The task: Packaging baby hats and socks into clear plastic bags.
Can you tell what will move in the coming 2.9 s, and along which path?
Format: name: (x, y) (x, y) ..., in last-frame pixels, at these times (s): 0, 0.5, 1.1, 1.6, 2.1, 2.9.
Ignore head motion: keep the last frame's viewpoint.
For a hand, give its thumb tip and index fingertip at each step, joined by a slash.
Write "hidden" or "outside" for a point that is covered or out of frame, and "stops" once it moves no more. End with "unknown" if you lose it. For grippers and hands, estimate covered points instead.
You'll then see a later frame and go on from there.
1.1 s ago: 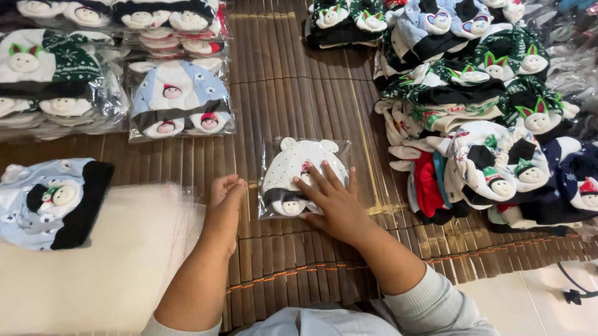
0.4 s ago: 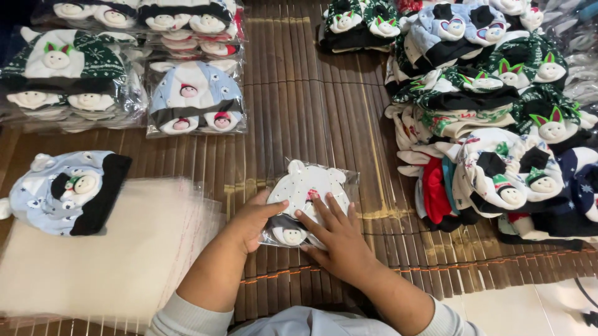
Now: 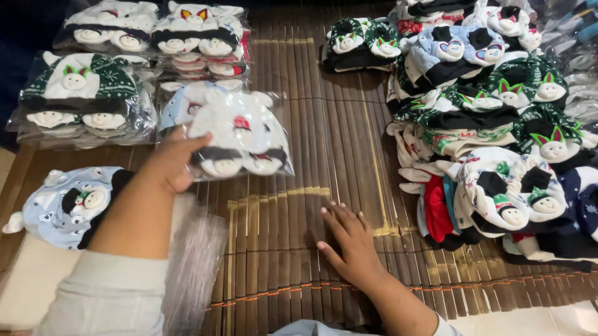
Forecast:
bagged white dotted baby hat and socks set: (239, 133) (216, 114) (205, 109) stops
left hand: (208, 139)/(207, 127) (180, 109)/(162, 84) (231, 146)/(224, 109) (221, 151)/(223, 108) (308, 178)/(303, 138) (323, 186)/(312, 154)
right hand: (320, 246)/(324, 211) (315, 246)/(319, 215) (315, 246)/(319, 215) (316, 245)/(320, 215) (319, 246)/(322, 216) (364, 74)/(360, 44)

